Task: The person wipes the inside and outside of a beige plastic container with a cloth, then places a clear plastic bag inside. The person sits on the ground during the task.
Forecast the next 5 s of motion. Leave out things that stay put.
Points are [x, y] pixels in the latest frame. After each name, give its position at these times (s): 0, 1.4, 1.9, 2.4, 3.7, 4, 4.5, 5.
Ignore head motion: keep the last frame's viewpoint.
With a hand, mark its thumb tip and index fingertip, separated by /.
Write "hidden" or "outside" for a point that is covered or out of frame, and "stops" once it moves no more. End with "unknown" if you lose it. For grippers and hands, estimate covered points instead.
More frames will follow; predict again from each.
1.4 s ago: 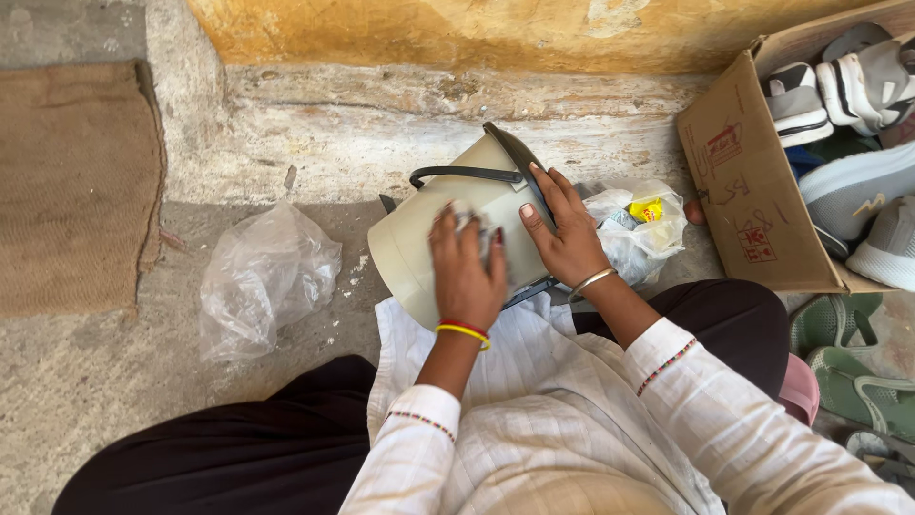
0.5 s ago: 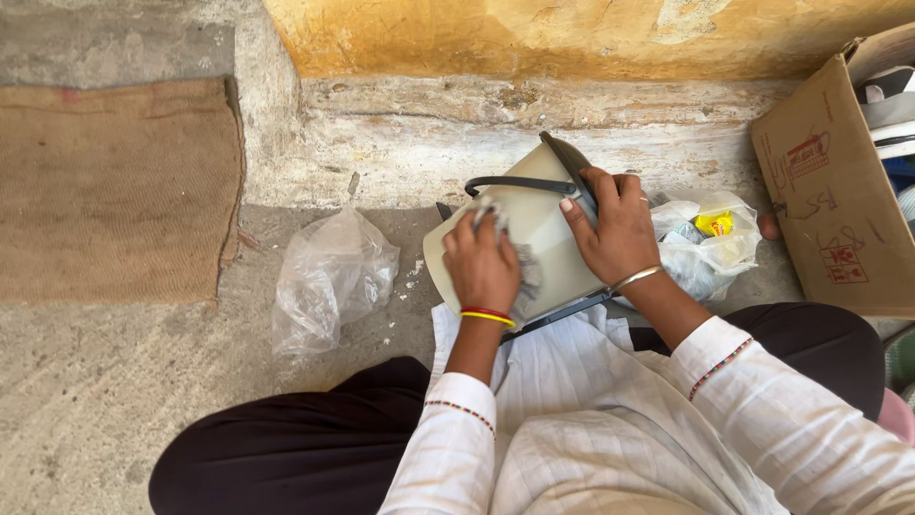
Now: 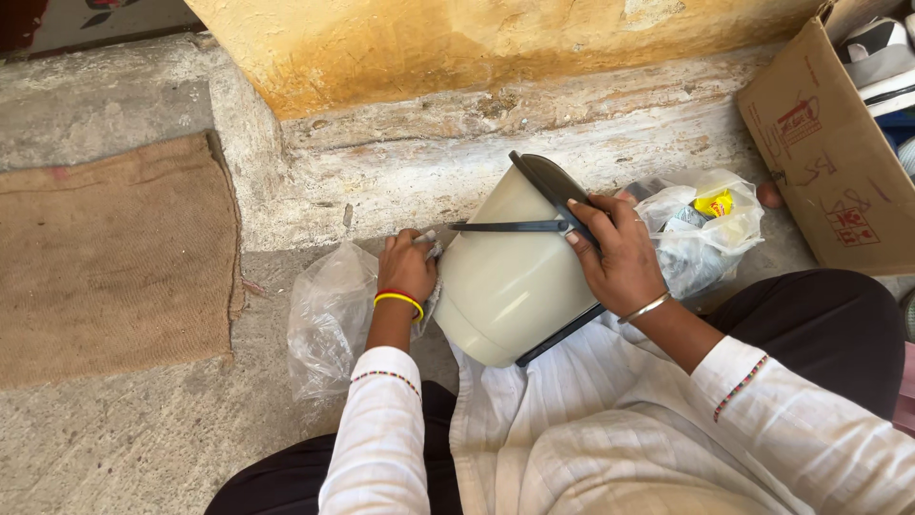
beige plastic pedal bin with black lid and handle: [522, 265] [516, 266] [527, 260] [526, 260] [516, 242] [497, 245] [498, 238] [510, 232]
grey striped cloth: [427, 246] hidden [441, 231] [440, 252] [502, 223] [476, 255] [526, 218] [452, 227]
left hand: [432, 262]/[434, 244] [439, 247]/[438, 241] [448, 241]/[447, 232] [440, 219]/[438, 212] [518, 226]/[493, 205] [487, 262]/[468, 232] [539, 240]/[525, 202] [471, 235]/[453, 214]
right hand: [571, 236]/[573, 203] [576, 256]/[580, 221] [589, 241]/[596, 207] [589, 240]/[596, 208] [555, 178]/[574, 148] [525, 183]/[543, 149] [526, 176]/[541, 137] [541, 173]/[554, 135]

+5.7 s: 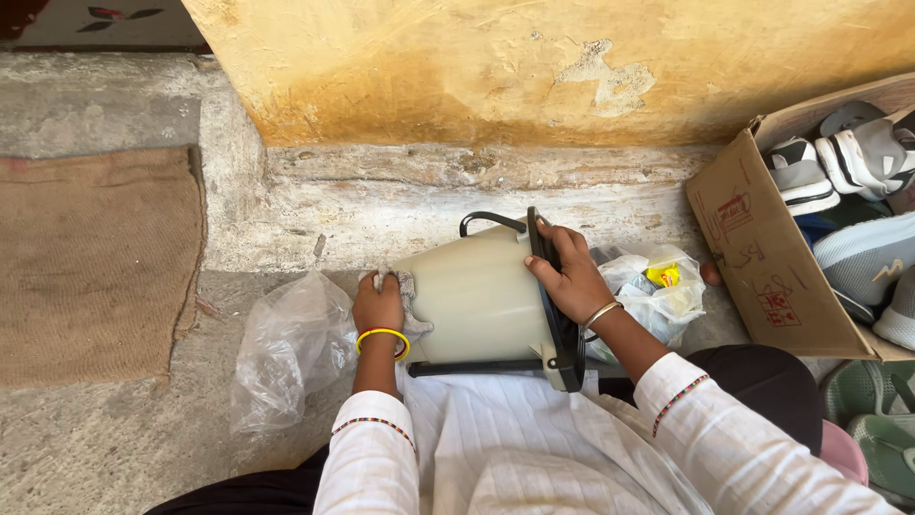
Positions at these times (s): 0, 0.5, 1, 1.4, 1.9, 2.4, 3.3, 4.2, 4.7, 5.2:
beige plastic pedal bin with black lid and handle: [479, 298] [470, 270] [456, 281] [469, 270] [466, 268] [448, 273] [451, 281] [475, 287] [478, 317] [466, 329]
grey striped cloth: [403, 308] [400, 319] [393, 335] [409, 322] [415, 330] [499, 276] [494, 273] [432, 266] [442, 271] [446, 257]
left hand: [391, 270]/[376, 265] [380, 302]/[369, 280] [362, 321]/[352, 303] [372, 302]/[381, 299] [378, 315]/[377, 303] [521, 297]/[493, 259] [510, 295]/[485, 253] [408, 233]/[401, 227] [415, 244]/[411, 219] [448, 235]/[427, 197]
right hand: [530, 258]/[541, 222] [551, 243]/[565, 225] [528, 295]/[535, 258] [543, 286]/[544, 248] [511, 278]/[526, 222] [517, 261]/[511, 232] [508, 258]/[496, 228] [489, 275]/[486, 226] [497, 265]/[476, 237] [444, 309]/[455, 222]

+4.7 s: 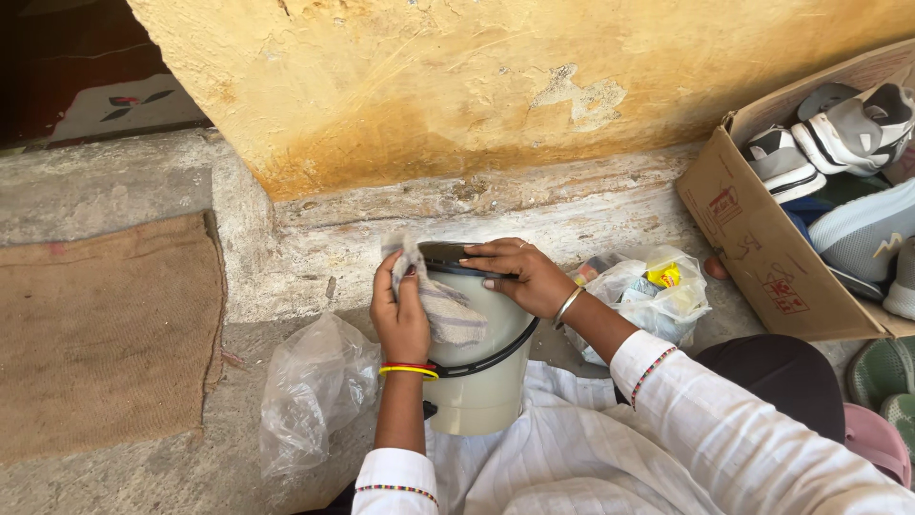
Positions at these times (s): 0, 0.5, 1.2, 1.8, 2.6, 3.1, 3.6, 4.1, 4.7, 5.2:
beige plastic pedal bin with black lid and handle: [475, 338] [463, 349] [458, 339] [476, 320] [492, 383] [501, 372] [500, 376] [509, 366] [501, 378] [506, 376]
grey striped cloth: [437, 299] [437, 286] [482, 257] [562, 267] [486, 328] [559, 317] [489, 312] [570, 305] [522, 322] [559, 313]
left hand: [410, 278]/[405, 256] [438, 267]/[417, 235] [423, 277]/[418, 246] [448, 244]/[426, 229] [459, 287]/[460, 289] [440, 282]/[458, 281] [442, 290]/[459, 284] [474, 383]/[430, 293] [446, 308]/[430, 307] [439, 311]/[434, 306]
right hand: [486, 288]/[464, 265] [439, 333]/[439, 253] [501, 274]/[496, 240] [563, 280]/[570, 243] [469, 351]/[477, 302] [532, 291]/[536, 279] [491, 324]/[484, 295] [557, 274]/[553, 262] [508, 332]/[508, 292] [530, 295]/[528, 285]

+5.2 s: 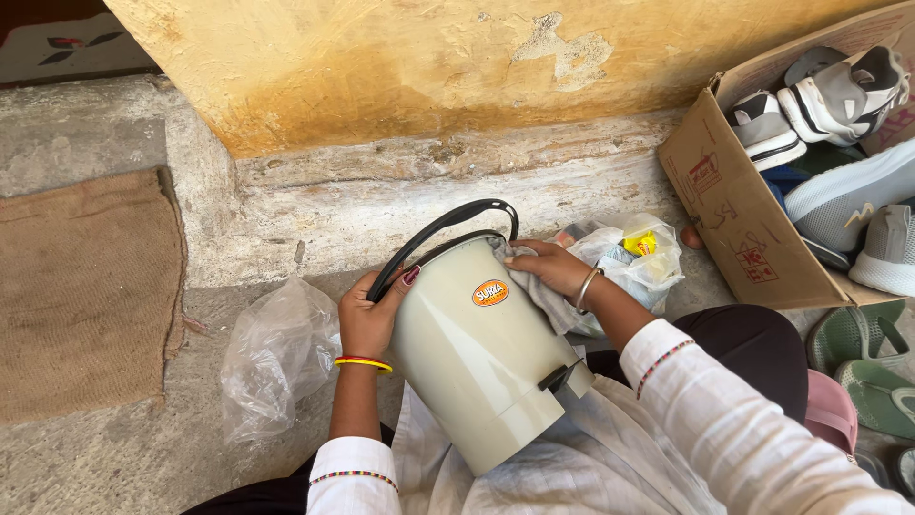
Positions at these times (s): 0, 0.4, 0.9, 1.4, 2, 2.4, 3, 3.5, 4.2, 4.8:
grey striped cloth: [538, 283] [518, 293] [510, 290] [442, 323] [530, 301] [433, 372] [455, 300] [525, 287] [551, 292] [454, 312]
left hand: [410, 278]/[406, 273] [404, 284]/[402, 273] [406, 275]/[407, 268] [419, 277]/[414, 272] [419, 273]/[414, 271] [420, 272]/[413, 268] [417, 274]/[415, 270] [429, 266]/[420, 266] [414, 274]/[408, 270] [413, 279]/[409, 271]
right hand: [508, 264]/[507, 254] [485, 273]/[495, 247] [489, 280]/[491, 246] [462, 377]/[427, 334] [520, 313]/[515, 272] [465, 401]/[419, 376] [456, 352]/[441, 302] [496, 271]/[500, 243] [525, 267]/[522, 261] [472, 348]/[442, 304]

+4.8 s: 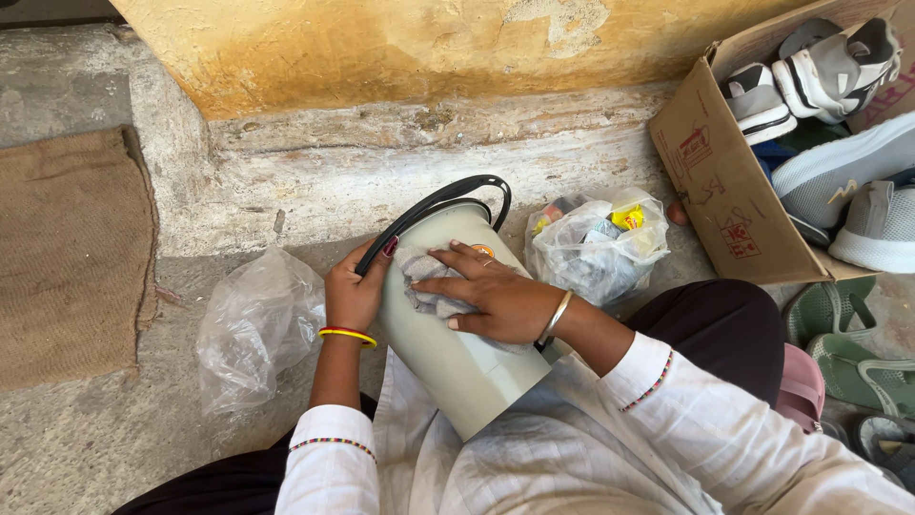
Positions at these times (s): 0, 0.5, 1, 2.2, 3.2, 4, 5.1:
grey striped cloth: [433, 282] [525, 263] [445, 284] [490, 238] [443, 279] [449, 311] [484, 258]
left hand: [390, 246]/[385, 237] [390, 259]/[385, 250] [397, 239]/[386, 237] [389, 237]/[378, 258] [387, 231]/[386, 252] [389, 230]/[388, 255] [374, 237]/[385, 238]
right hand: [452, 319]/[420, 273] [517, 274]/[510, 230] [452, 336]/[442, 281] [468, 221]/[476, 198] [447, 314]/[429, 274] [461, 351]/[437, 316] [463, 233]/[469, 210]

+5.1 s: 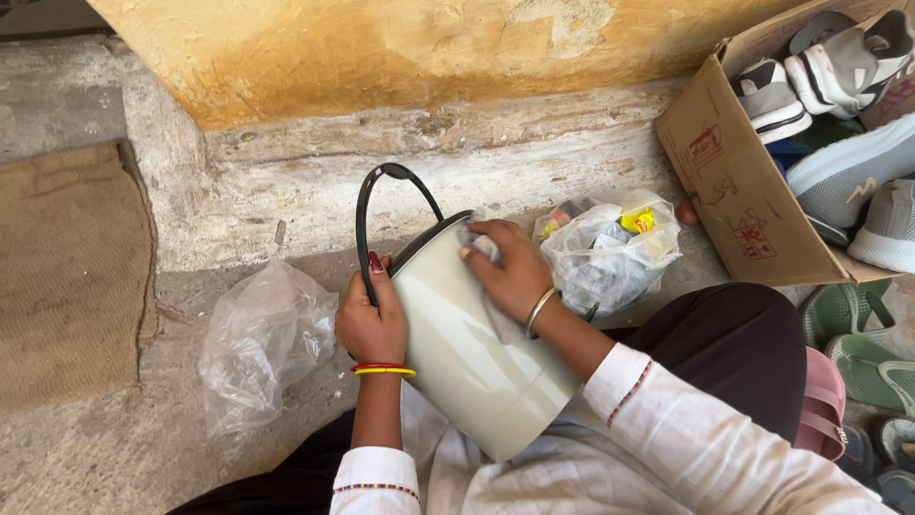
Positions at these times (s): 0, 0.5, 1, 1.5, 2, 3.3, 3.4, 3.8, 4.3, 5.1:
beige plastic pedal bin with black lid and handle: [475, 336] [477, 339] [490, 341] [475, 330] [483, 333] [498, 322] [498, 327] [488, 338] stops
grey striped cloth: [490, 279] [512, 266] [423, 307] [490, 269] [543, 307] [466, 379] [455, 353] [492, 271] [515, 257] [513, 251]
left hand: [377, 262]/[389, 261] [378, 270]/[386, 265] [389, 268]/[394, 273] [403, 263]/[397, 263] [408, 265]/[405, 263] [411, 269]/[408, 264] [411, 269]/[408, 263] [404, 275]/[380, 256] [410, 279]/[388, 248] [408, 275]/[387, 248]
right hand: [469, 254]/[474, 230] [487, 233]/[480, 229] [427, 347]/[405, 306] [480, 290]/[485, 252] [519, 304]/[517, 267] [453, 437]/[421, 412] [470, 402]/[440, 375] [479, 281]/[495, 235] [495, 234]/[497, 222] [491, 224]/[494, 219]

